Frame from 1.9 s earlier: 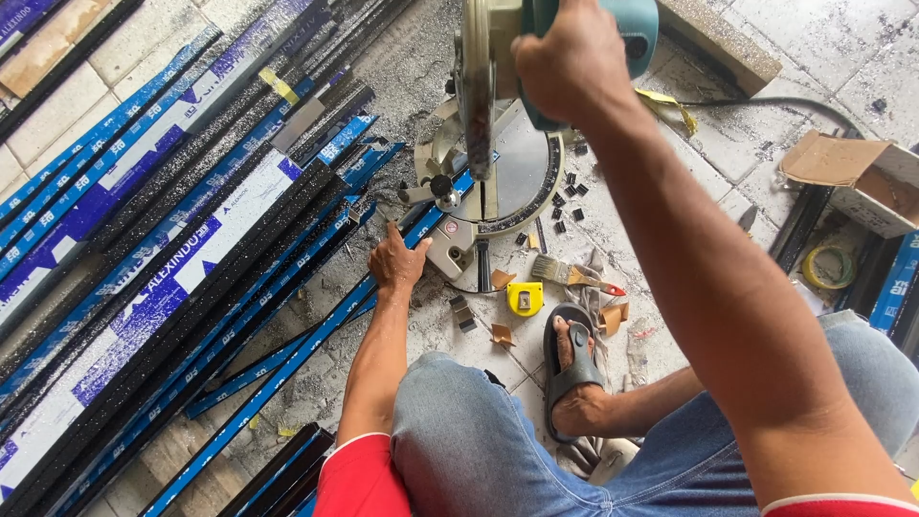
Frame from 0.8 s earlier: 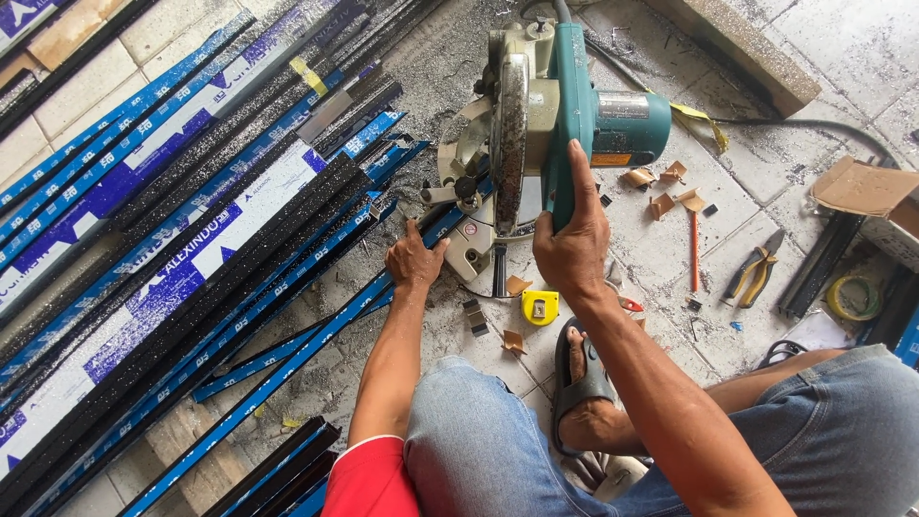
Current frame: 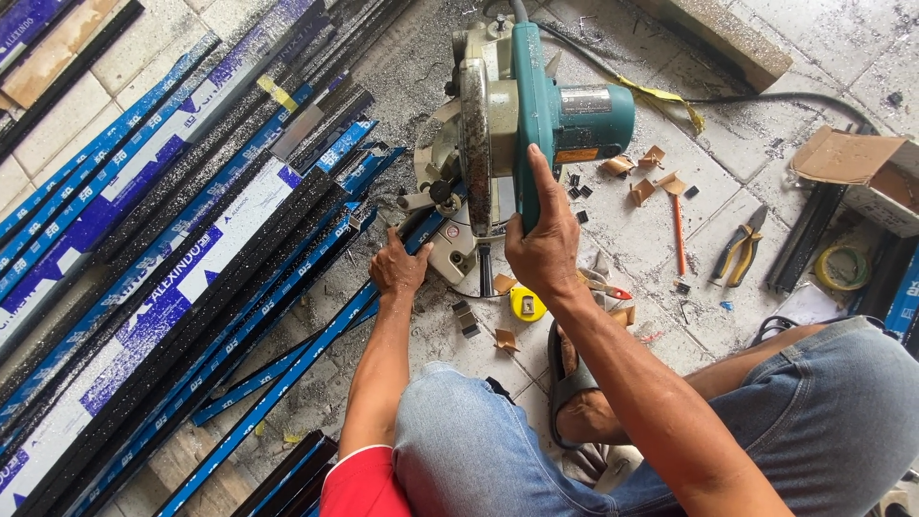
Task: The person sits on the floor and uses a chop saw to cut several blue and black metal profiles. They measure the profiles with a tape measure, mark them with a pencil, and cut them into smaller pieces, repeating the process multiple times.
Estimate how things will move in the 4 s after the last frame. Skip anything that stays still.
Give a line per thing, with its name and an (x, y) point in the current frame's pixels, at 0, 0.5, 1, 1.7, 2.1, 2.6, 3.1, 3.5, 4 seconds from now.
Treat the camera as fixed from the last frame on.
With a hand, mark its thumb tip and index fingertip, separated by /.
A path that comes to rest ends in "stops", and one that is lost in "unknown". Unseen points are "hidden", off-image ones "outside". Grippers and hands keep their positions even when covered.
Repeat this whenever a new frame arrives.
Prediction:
teal chop saw: (520, 122) (521, 123) (518, 124) (517, 131) (517, 135) (516, 142) (514, 144) (514, 149) (511, 115)
right hand: (520, 215)/(538, 140) (519, 219)/(535, 148) (519, 220)/(534, 151) (517, 226)/(532, 163) (517, 231)/(532, 178) (518, 237)/(529, 191) (517, 239)/(527, 196) (514, 245)/(526, 210) (530, 178)/(534, 106)

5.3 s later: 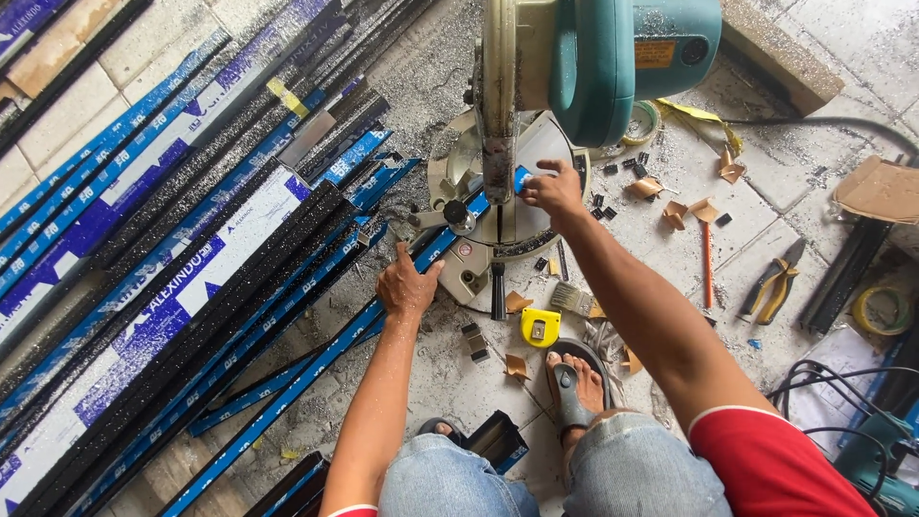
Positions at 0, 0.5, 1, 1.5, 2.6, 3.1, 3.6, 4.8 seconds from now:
teal chop saw: (553, 65) (553, 65) (553, 65) (532, 90) (536, 167) (538, 177) (538, 123) (527, 110)
long blue and black metal profile: (333, 350) (349, 335) (346, 344) (304, 381) (286, 397) (299, 391) (308, 381) (318, 368)
small blue profile offcut: (523, 180) (762, 87) hidden hidden hidden hidden hidden hidden
right hand: (526, 181)/(540, 165) (772, 72)/(793, 44) (553, 40)/outside (543, 78)/(574, 86) (526, 271)/(544, 216) (534, 281)/(546, 253) (532, 171)/(585, 81) (563, 81)/(559, 106)

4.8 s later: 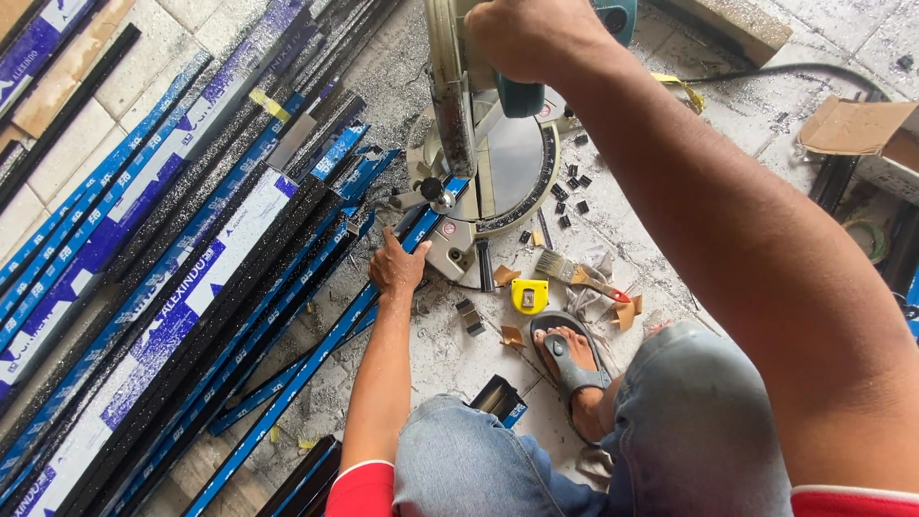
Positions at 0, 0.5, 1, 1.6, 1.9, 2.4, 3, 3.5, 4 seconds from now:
long blue and black metal profile: (327, 342) (255, 402) (213, 429) (259, 379) (295, 350) (325, 342) (428, 244) (469, 206) (402, 272)
left hand: (427, 241)/(391, 230) (401, 271)/(379, 264) (396, 278)/(376, 274) (417, 296)/(395, 295) (408, 290)/(400, 296) (414, 307)/(398, 293) (371, 345)/(355, 339) (398, 324)/(375, 297) (382, 319)/(379, 293)
right hand: (506, 29)/(507, 53) (413, 235)/(403, 202) (430, 202)/(424, 196) (423, 270)/(402, 260) (426, 289)/(413, 261) (434, 290)/(419, 264) (551, 141)/(532, 111) (489, 217)/(471, 178) (574, 254)/(577, 232)

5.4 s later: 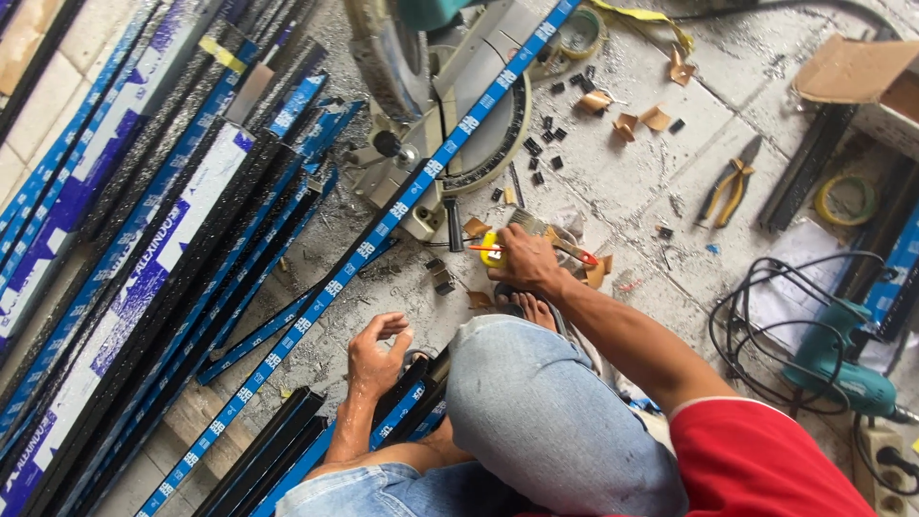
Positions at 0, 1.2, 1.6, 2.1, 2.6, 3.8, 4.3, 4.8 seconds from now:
long blue and black metal profile: (362, 253) (362, 253) (390, 141) (344, 167) (303, 210) (310, 221) (321, 223) (327, 226)
yellow tape measure: (494, 248) (393, 314) (360, 334) (363, 325) (363, 315) stops
orange-red pencil: (488, 248) (500, 160) (593, 42) (568, 35) (520, 66) (457, 121) stops
left hand: (411, 332)/(405, 316) (398, 278)/(398, 292) (359, 293)/(332, 288) (354, 283)/(321, 272) (346, 273)/(326, 266) stops
right hand: (490, 278)/(500, 241) (494, 166)/(489, 174) (566, 55)/(565, 54) (550, 46)/(549, 51) (532, 79)/(529, 56) (433, 159)/(431, 162) stops

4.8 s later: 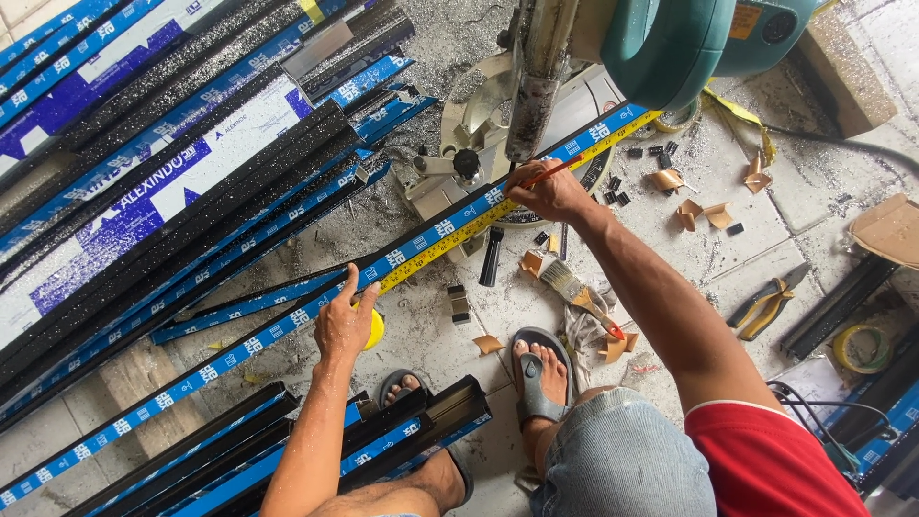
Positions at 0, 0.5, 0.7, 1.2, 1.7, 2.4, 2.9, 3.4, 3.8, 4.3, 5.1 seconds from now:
long blue and black metal profile: (402, 253) (402, 254) (402, 253) (400, 253) (401, 253) (411, 261) (411, 261) (411, 250) (396, 259) (392, 257) (411, 213)
yellow tape measure: (370, 329) (372, 329) (372, 329) (373, 328) (372, 327) (454, 347) (510, 341) (658, 312) (665, 321) stops
orange-red pencil: (551, 171) (553, 171) (552, 170) (551, 170) (550, 169) (554, 330) (565, 332) (703, 333) (704, 349) (692, 364) (667, 345)
left hand: (372, 282)/(351, 266) (372, 282)/(352, 266) (372, 281)/(351, 266) (372, 281)/(351, 265) (372, 282)/(352, 266) (483, 305)/(465, 295) (526, 299)/(504, 293) (413, 230)/(399, 250) (407, 234)/(397, 253) (413, 266)/(379, 255) (437, 208)/(406, 189)
right hand: (509, 194)/(502, 193) (510, 195)/(504, 193) (509, 194)/(504, 192) (508, 196)/(503, 194) (511, 194)/(503, 191) (507, 325)/(505, 307) (515, 333)/(527, 301) (673, 313)/(685, 297) (696, 326)/(713, 316) (686, 346)/(713, 334) (703, 318)/(749, 286)

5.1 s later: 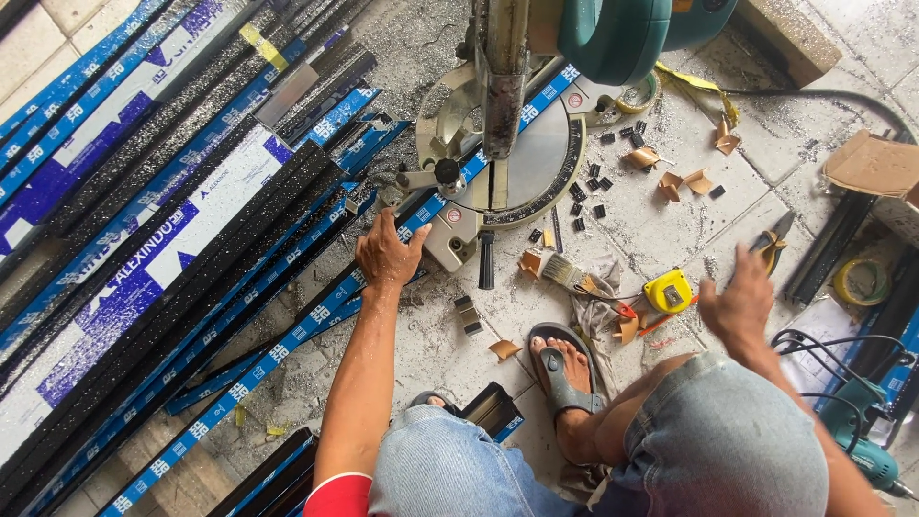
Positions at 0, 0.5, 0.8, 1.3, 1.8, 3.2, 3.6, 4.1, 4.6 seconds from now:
teal chop saw: (546, 43) (543, 38) (550, 36) (561, 99) (548, 105) (537, 105) (538, 106) (541, 110) (553, 25)
long blue and black metal profile: (405, 233) (407, 232) (407, 231) (377, 262) (417, 217) (418, 207) (415, 205) (412, 212) (353, 281)
right hand: (704, 281)/(741, 242) outside/(607, 10) (585, 34)/outside (544, 217)/(618, 153) (540, 225)/(606, 156) (537, 224)/(597, 160) (534, 222)/(595, 157) (538, 230)/(600, 163) (584, 51)/outside

